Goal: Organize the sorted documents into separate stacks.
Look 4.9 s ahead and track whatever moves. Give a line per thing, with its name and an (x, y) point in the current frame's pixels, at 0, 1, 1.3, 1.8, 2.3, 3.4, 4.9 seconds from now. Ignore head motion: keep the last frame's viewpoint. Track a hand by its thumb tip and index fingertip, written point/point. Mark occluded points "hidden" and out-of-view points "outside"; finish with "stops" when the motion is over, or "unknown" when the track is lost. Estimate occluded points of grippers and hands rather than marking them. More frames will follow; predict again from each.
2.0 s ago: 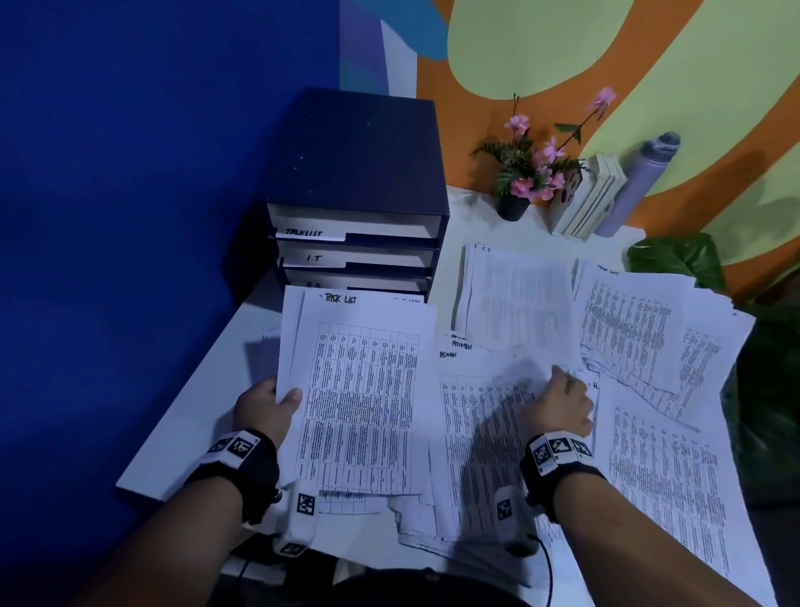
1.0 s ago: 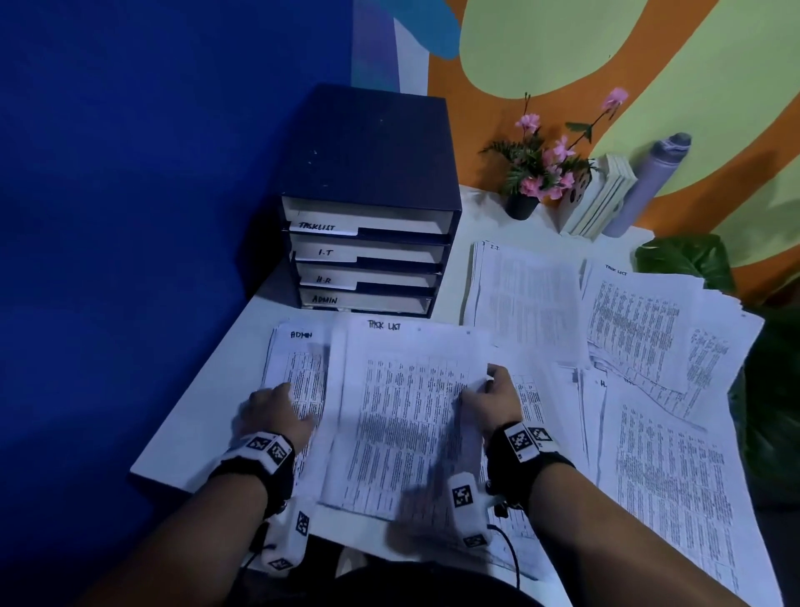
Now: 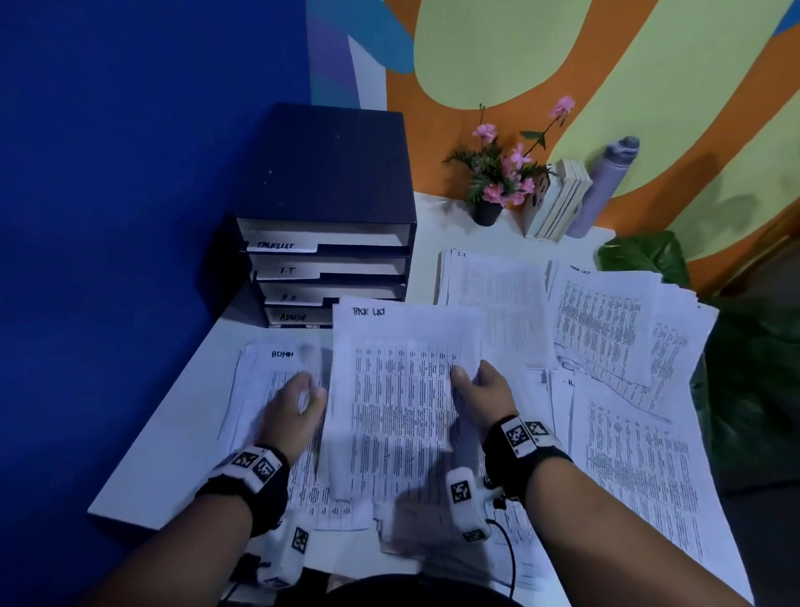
Task List sheets: (402, 403) (596, 320) (605, 324) (599, 336) stops
Admin sheets: (278, 419) (278, 419) (278, 419) (278, 419) (278, 419) (335, 412) (347, 414)
left hand: (324, 388)/(310, 377) (469, 449)/(461, 405) (469, 489)/(471, 424) (440, 505)/(454, 439) (339, 425)/(325, 386) (274, 414)/(268, 393) (278, 420)/(284, 424)
right hand: (453, 367)/(472, 388) (664, 380)/(651, 351) (635, 380)/(623, 356) (574, 457)/(555, 417) (509, 415)/(497, 395) (383, 379)/(421, 361) (403, 386)/(404, 396)

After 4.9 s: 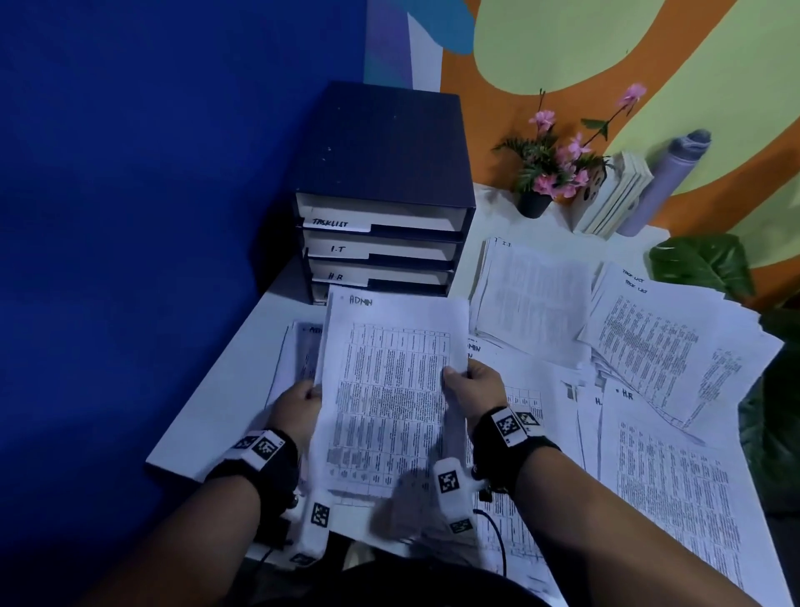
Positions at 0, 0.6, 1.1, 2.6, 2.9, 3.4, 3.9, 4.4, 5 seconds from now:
Admin sheets: (390, 394) (424, 431) (424, 429) (479, 400) (503, 439) (533, 388) stops
Admin document stack: hidden hidden hidden (347, 407) (347, 407) (353, 404) (375, 372) (393, 367) (423, 365)
I.T. sheets: hidden hidden hidden hidden hidden hidden hidden (289, 312) (272, 344)
left hand: (323, 393)/(328, 398) (304, 432)/(272, 387) (273, 398)/(274, 403) (319, 420)/(285, 376) (323, 426)/(275, 375) (281, 395)/(281, 383) (297, 368)/(291, 390) (292, 373)/(281, 393) (279, 390)/(261, 362)
right hand: (446, 372)/(447, 382) (498, 415)/(494, 419) (486, 402)/(497, 406) (535, 381)/(539, 372) (551, 397)/(569, 383) (430, 384)/(426, 374) (420, 363)/(429, 371) (438, 366)/(442, 363) (467, 369)/(468, 374)

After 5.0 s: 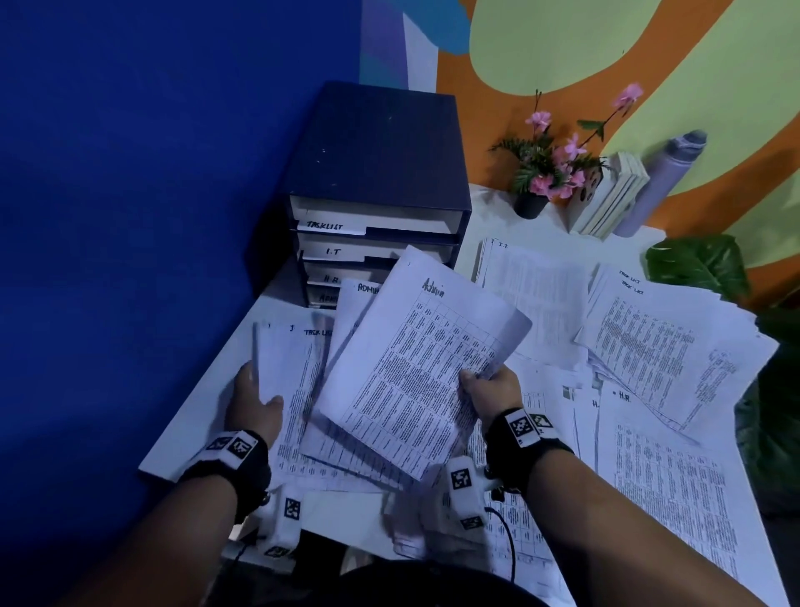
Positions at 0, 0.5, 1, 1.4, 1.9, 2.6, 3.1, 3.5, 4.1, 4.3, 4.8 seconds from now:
Admin document stack: (419, 369) (414, 380) (408, 386) (407, 403) (488, 440) (504, 514) stops
Task List sheets: (300, 388) (304, 360) (307, 331) (358, 312) (315, 387) (403, 425) (406, 421) (385, 382) (418, 421) (419, 415) (500, 394)
I.T. sheets: (265, 350) (272, 351) (272, 351) (272, 351) (272, 351) (272, 351) (272, 351) (272, 351) (314, 396) (318, 393) (372, 377)
left hand: (274, 395)/(255, 366) (322, 388)/(324, 382) (315, 369)/(316, 373) (299, 372)/(304, 369) (243, 385)/(239, 372) (309, 420)/(280, 388) (278, 396)/(280, 399) (322, 393)/(325, 389) (301, 432)/(265, 404) (292, 422)/(280, 413) (281, 379)/(282, 368)
right hand: (463, 373)/(464, 377) (459, 380)/(464, 386) (458, 376)/(461, 381) (467, 390)/(462, 370) (529, 400)/(560, 375) (472, 409)/(476, 416) (477, 414)/(478, 411) (435, 391)/(449, 391) (489, 418)/(478, 413) (482, 415)/(491, 414) (570, 405)/(566, 406)

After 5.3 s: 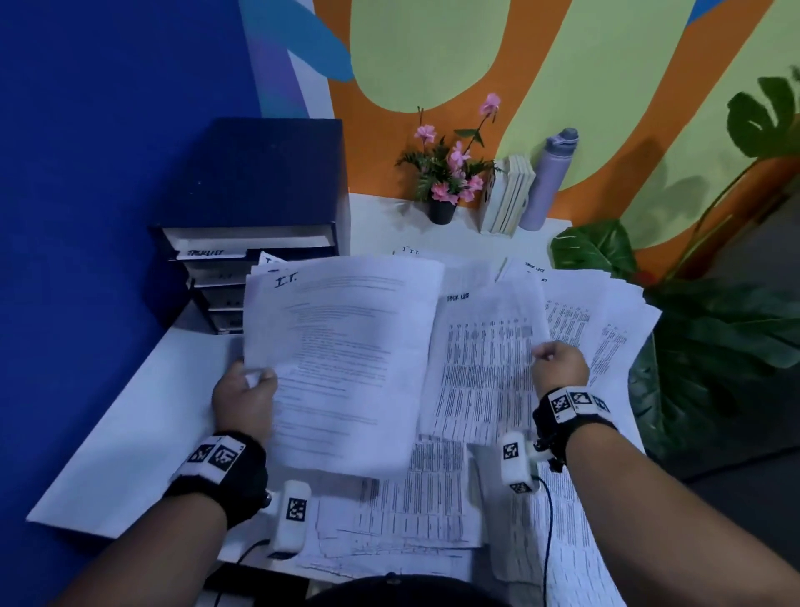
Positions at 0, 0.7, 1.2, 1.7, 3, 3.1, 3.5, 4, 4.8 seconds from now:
Admin document stack: (419, 498) (419, 498) (419, 498) (419, 498) (419, 498) (419, 498) (419, 498) (389, 453) (292, 309)
Task List sheets: (488, 363) (569, 321) (562, 323) stops
I.T. sheets: (340, 365) (428, 406) (426, 390) (422, 408) (391, 305) (384, 324) (435, 296) (411, 292) (411, 292)
left hand: (268, 371)/(272, 364) (356, 409)/(352, 427) (350, 393)/(341, 410) (338, 400)/(328, 405) (339, 344)/(336, 300) (339, 350)/(325, 304) (305, 426)/(288, 410) (331, 427)/(329, 416) (240, 336)/(234, 303)
right hand: (550, 362)/(533, 352) (579, 350)/(579, 325) (471, 375)/(474, 372) (482, 399)/(482, 392) (432, 374)/(443, 358) (433, 369)/(443, 355) (489, 318)/(507, 306) (443, 421)/(452, 410) (374, 329)/(387, 317)

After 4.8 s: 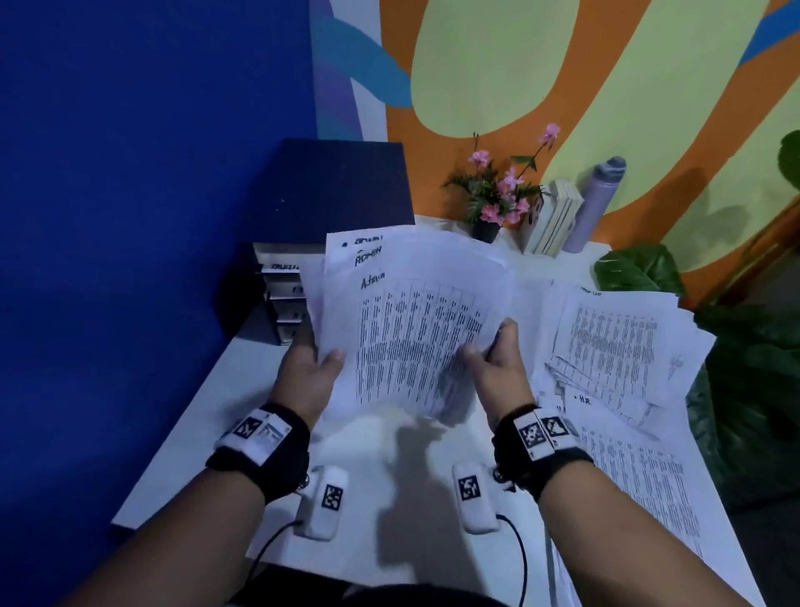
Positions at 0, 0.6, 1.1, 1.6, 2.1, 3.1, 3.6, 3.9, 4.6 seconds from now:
Admin document stack: (410, 325) (367, 356) (385, 356) (363, 365) (372, 369) (389, 365) (379, 348) (384, 352) (372, 398)
left hand: (343, 349)/(338, 316) (327, 315)/(294, 290) (299, 292)/(302, 282) (300, 304)/(288, 300) (337, 350)/(294, 311) (349, 379)/(324, 353) (327, 324)/(323, 318) (346, 363)/(336, 347) (330, 397)/(329, 384)
right hand: (467, 346)/(480, 335) (450, 329)/(443, 268) (441, 351)/(461, 292) (429, 360)/(445, 341) (422, 361)/(435, 343) (436, 370)/(434, 349) (443, 318)/(434, 288) (453, 311)/(450, 279) (426, 363)/(430, 344)

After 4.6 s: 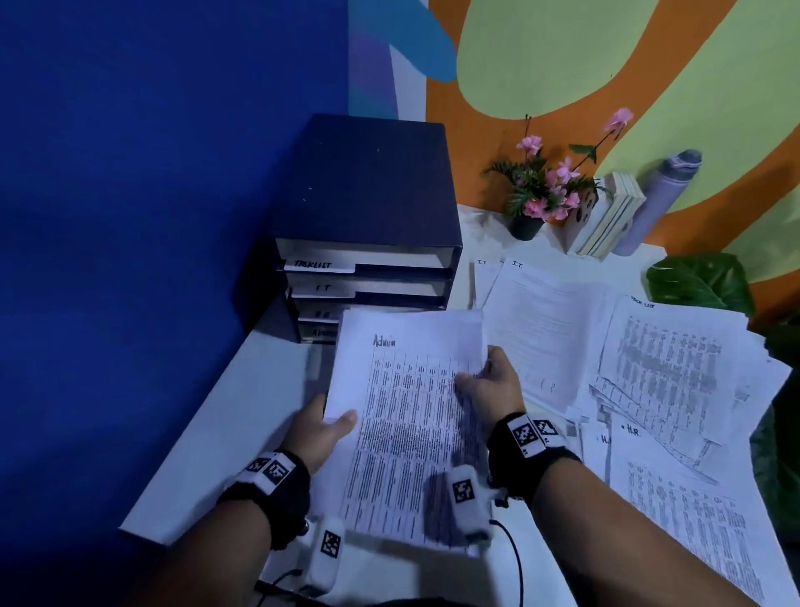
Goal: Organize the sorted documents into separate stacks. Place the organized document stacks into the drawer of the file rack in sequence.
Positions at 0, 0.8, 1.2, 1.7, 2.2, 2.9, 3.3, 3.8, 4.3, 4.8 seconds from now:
Admin document stack: (402, 426) (350, 416) (356, 379) (375, 338) (382, 337) (382, 337) (382, 337) hidden hidden hidden
H.R. document stack: (694, 526) (694, 526) (694, 526) (694, 526) (694, 526) (634, 547) (552, 517) (561, 398) (568, 421) (558, 414)
left hand: (353, 413)/(352, 396) (277, 441)/(286, 420) (294, 404)/(298, 400) (325, 336)/(317, 342) (374, 366)/(377, 349) (564, 507)/(556, 496) (509, 490)/(506, 473) (494, 402)/(502, 398) (528, 365)/(504, 343) (481, 333)/(490, 319)
right hand: (462, 382)/(467, 363) (413, 392)/(412, 388) (413, 381)/(421, 362) (479, 430)/(473, 418) (546, 444)/(537, 428) (711, 559)/(736, 546) (619, 532)/(625, 525) (639, 408)/(656, 387) (648, 414)/(659, 345) (639, 412)/(677, 344)

